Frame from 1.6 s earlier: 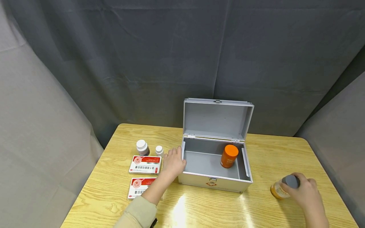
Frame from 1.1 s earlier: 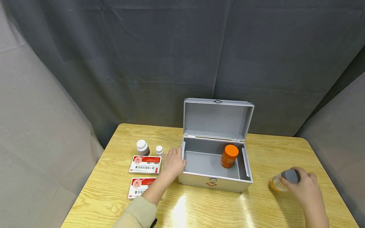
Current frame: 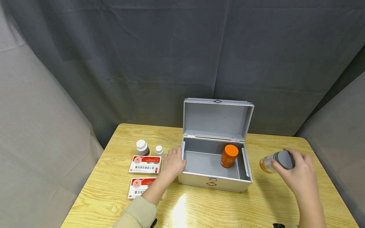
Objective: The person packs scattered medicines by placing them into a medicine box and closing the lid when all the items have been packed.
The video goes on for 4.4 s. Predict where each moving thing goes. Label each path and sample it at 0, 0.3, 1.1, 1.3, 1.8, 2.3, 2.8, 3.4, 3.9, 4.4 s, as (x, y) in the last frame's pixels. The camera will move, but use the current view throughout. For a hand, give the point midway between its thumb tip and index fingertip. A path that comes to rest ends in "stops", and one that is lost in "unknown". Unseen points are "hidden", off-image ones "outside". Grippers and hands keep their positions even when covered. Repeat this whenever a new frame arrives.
clear pill bottle with gray cap: (276, 162) (271, 159) (255, 155) (252, 156) (245, 159) (241, 161) (237, 164) (235, 167) stops
right hand: (282, 155) (277, 152) (261, 149) (257, 149) (250, 152) (245, 155) (241, 156) (237, 160) (237, 162) (235, 164)

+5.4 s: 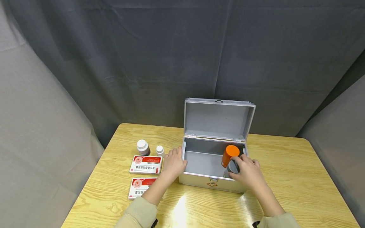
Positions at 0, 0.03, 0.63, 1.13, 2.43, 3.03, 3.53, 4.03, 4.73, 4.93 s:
right hand: (234, 165) (234, 165) (232, 165) (232, 165) (245, 149) (249, 152) (249, 154) stops

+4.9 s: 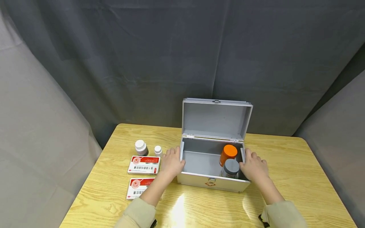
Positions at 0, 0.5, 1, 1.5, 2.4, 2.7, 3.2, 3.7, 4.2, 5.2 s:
red and white medicine carton: (143, 189) (143, 189) (143, 189) (143, 189) (143, 189) (143, 189) (144, 189) (145, 188) (145, 188) (153, 176)
left hand: (187, 153) (186, 151) (182, 150) (177, 161) (167, 180) (166, 183) (164, 185) (163, 185) (164, 184) (170, 172)

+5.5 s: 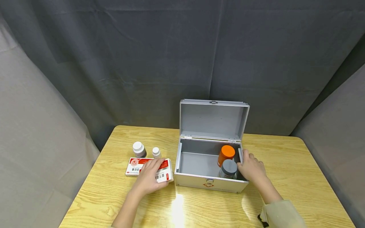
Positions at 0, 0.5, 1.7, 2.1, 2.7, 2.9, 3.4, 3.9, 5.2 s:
red and white medicine carton: (156, 172) (156, 167) (177, 157) (184, 154) (190, 151) (193, 151) (198, 152) (198, 154) (197, 159)
left hand: (172, 168) (173, 164) (195, 155) (203, 153) (209, 152) (212, 152) (216, 154) (214, 155) (213, 160)

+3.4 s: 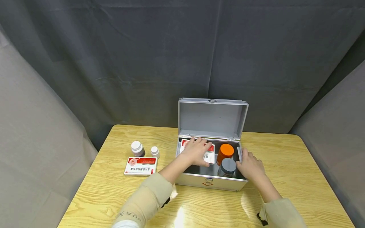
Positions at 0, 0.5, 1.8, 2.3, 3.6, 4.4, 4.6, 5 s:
red and white medicine carton: (197, 151) (197, 153) (196, 158) (196, 158) (196, 161) stops
left hand: (215, 153) (213, 154) (212, 158) (212, 160) (211, 162) (213, 160) (214, 157) (211, 154)

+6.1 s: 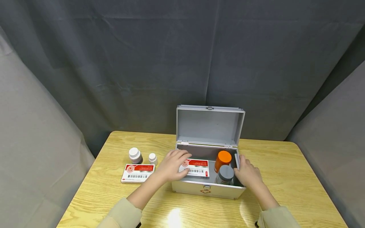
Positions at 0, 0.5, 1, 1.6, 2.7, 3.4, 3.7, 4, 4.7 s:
left hand: (195, 160) (183, 159) (169, 164) (157, 170) (152, 173) stops

